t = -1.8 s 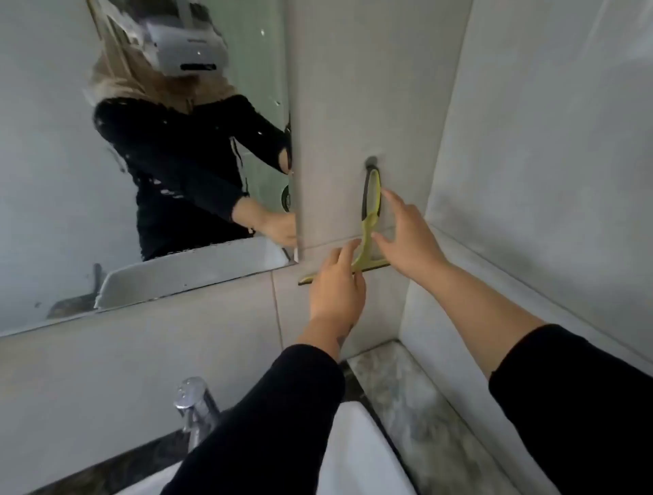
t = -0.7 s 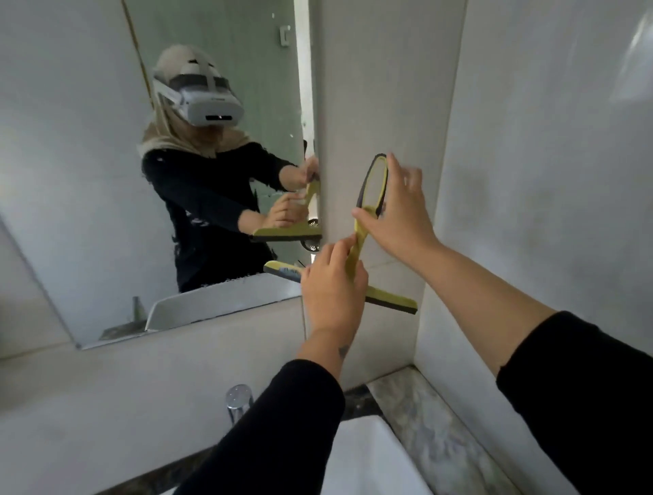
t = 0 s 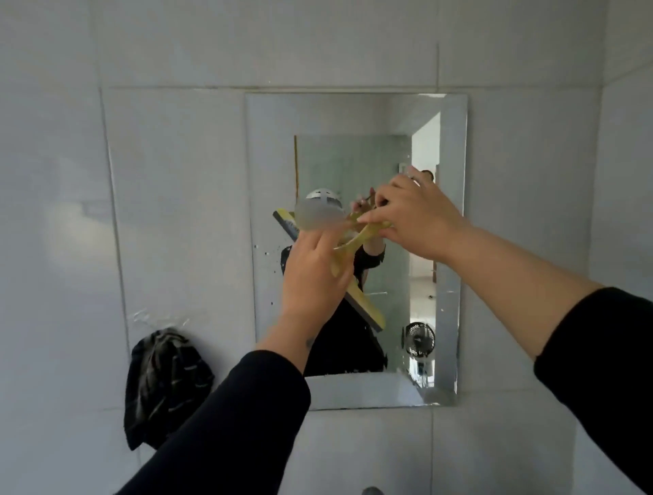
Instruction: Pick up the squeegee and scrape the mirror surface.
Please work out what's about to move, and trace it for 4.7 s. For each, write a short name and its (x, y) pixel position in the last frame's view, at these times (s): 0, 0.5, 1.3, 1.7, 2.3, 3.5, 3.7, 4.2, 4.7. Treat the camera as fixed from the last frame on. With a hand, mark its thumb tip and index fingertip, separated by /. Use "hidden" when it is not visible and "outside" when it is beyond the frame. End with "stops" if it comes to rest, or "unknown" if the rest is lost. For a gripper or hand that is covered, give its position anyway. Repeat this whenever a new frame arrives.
yellow-green squeegee: (354, 245) (300, 100) (300, 95) (343, 100) (406, 102) (414, 161) (386, 168) (309, 178) (348, 177)
left hand: (350, 257)/(348, 229) (304, 224)/(289, 202) (303, 206)/(272, 177) (330, 212)/(297, 174) (329, 215)/(294, 176) (321, 218)/(286, 183) (314, 237)/(274, 205) (309, 252)/(273, 218) (318, 253)/(270, 221)
right hand: (375, 229)/(358, 217) (328, 91)/(302, 82) (331, 94)/(303, 74) (375, 96)/(347, 80) (443, 105)/(413, 83) (409, 175)/(419, 153) (378, 180)/(391, 159) (303, 193)/(311, 168) (364, 189)/(346, 170)

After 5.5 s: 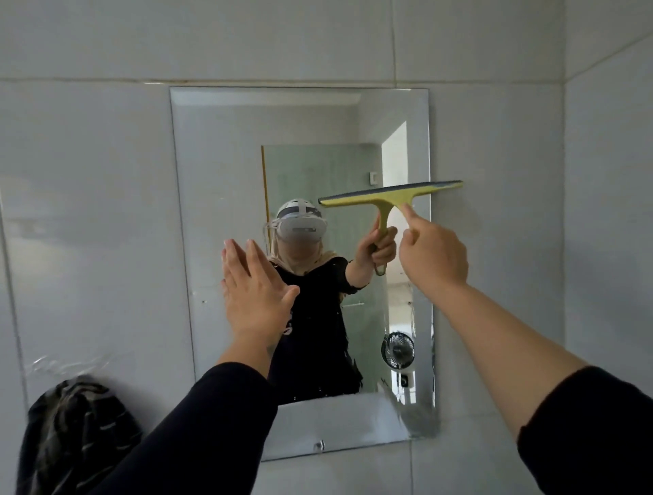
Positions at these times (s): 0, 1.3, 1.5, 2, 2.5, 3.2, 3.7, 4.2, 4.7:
yellow-green squeegee: (404, 204) (252, 262) (276, 260) (356, 255) (391, 280) (296, 316) (264, 340) (350, 337) (395, 351)
left hand: (295, 281)/(245, 238) (226, 304)/(166, 265) (246, 309)/(194, 267) (280, 319)/(245, 273) (282, 325)/(247, 273) (236, 350)/(199, 297) (239, 376)/(212, 318) (282, 396)/(269, 331) (288, 397)/(271, 332)
right hand: (414, 226)/(402, 200) (266, 284)/(249, 253) (301, 280)/(275, 254) (380, 277)/(355, 249) (395, 309)/(390, 276) (288, 343)/(297, 308) (292, 367)/(260, 332) (394, 361)/(349, 327) (408, 380)/(395, 347)

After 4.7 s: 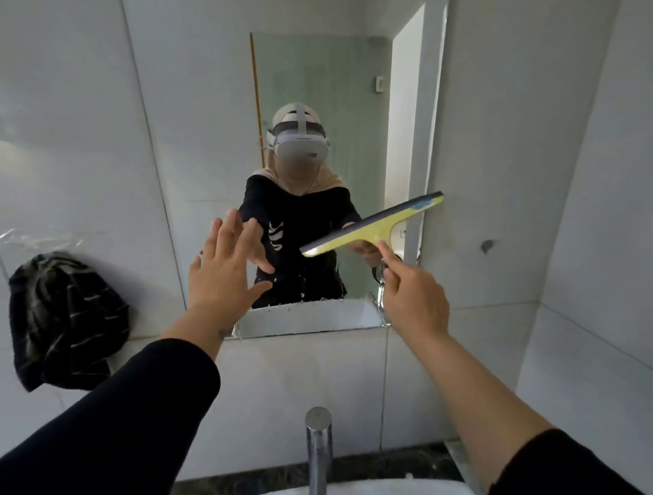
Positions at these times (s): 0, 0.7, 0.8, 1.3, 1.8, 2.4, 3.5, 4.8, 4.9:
yellow-green squeegee: (381, 239) (308, 295) (284, 300) (243, 320) (306, 317) (369, 326) (296, 388) (454, 313) (473, 308)
left hand: (271, 281)/(251, 216) (222, 273)/(214, 228) (211, 277)/(204, 231) (219, 296)/(210, 254) (273, 309)/(265, 266) (284, 314)/(276, 269) (240, 357)/(235, 317) (452, 329)/(458, 286) (466, 338)/(467, 291)
right hand: (391, 266)/(381, 235) (305, 314)/(313, 282) (282, 318)/(291, 286) (267, 343)/(254, 301) (347, 333)/(311, 295) (375, 344)/(366, 310) (303, 395)/(300, 359) (478, 245)/(508, 238) (480, 251)/(516, 242)

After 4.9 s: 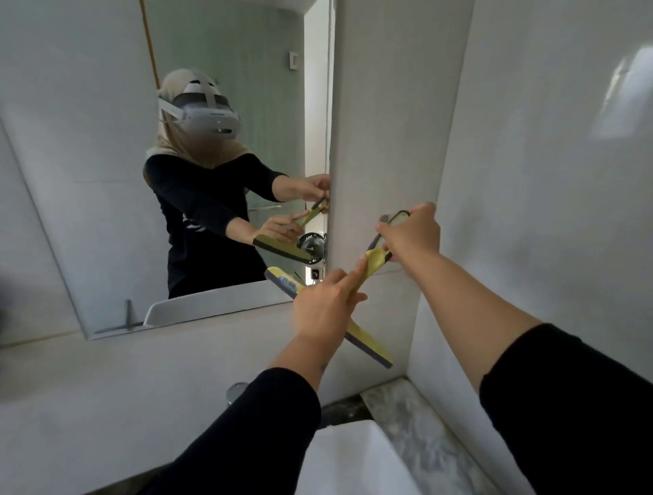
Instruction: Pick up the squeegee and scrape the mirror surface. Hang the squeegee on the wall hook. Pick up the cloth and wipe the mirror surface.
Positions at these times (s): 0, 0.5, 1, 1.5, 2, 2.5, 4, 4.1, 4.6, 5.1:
yellow-green squeegee: (365, 269) (389, 272) (382, 268) (371, 271) stops
left hand: (365, 297)/(364, 257) (391, 308)/(387, 264) (378, 307)/(378, 263) (214, 299)/(226, 284) outside outside (61, 63)/outside (61, 62)/outside (62, 61)/outside (72, 50)/outside
right hand: (374, 222)/(401, 213) (377, 233)/(384, 217) (373, 243)/(386, 220) (236, 259)/(240, 244) outside outside outside outside outside outside

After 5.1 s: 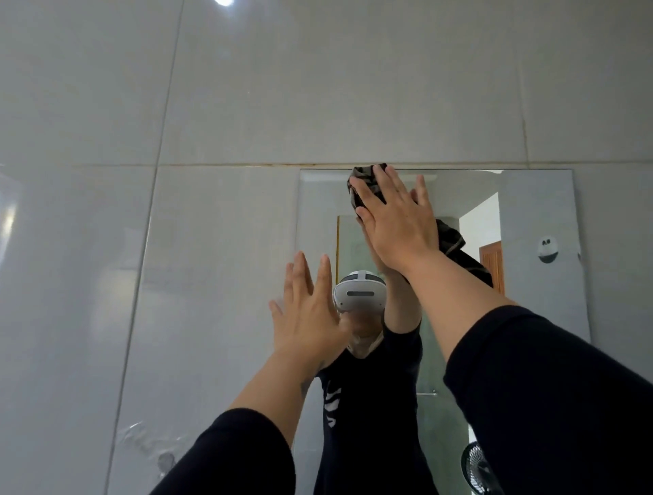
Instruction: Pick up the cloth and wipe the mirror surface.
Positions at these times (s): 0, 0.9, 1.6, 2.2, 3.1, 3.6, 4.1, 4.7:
black striped cloth: (442, 235) (559, 258) (381, 293) (518, 299) (433, 334) (378, 371) (463, 380) (561, 431)
left hand: (348, 311)/(321, 251) (369, 295)/(324, 254) (302, 301)/(288, 277) (350, 341)/(314, 303) (335, 331)/(312, 303) (292, 388)/(279, 352) (344, 416)/(322, 367) (351, 425)/(328, 375)
right hand: (363, 205)/(357, 174) (516, 219)/(525, 188) (303, 280)/(292, 245) (475, 267)/(476, 234) (365, 305)/(369, 263) (299, 366)/(286, 323) (416, 360)/(413, 321) (530, 402)/(542, 364)

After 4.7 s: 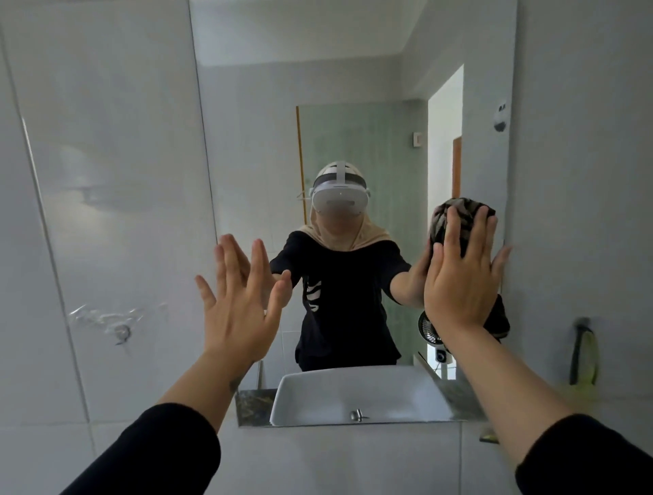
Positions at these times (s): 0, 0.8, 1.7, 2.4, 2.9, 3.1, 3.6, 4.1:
black striped cloth: (465, 260) (304, 311) (464, 354) (320, 382) (425, 395) (453, 407) (341, 428) (174, 431)
left hand: (280, 278)/(257, 240) (217, 335)/(196, 287) (285, 349)/(275, 304) (233, 402)/(215, 361) (282, 414)/(270, 368) (284, 413)/(272, 370) (238, 435)/(223, 391) (157, 409)/(118, 370)
right hand: (444, 243)/(458, 208) (240, 319)/(211, 278) (447, 334)/(463, 303) (264, 388)/(231, 360) (396, 383)/(393, 352) (431, 395)/(435, 365) (300, 425)/(269, 409) (177, 379)/(153, 359)

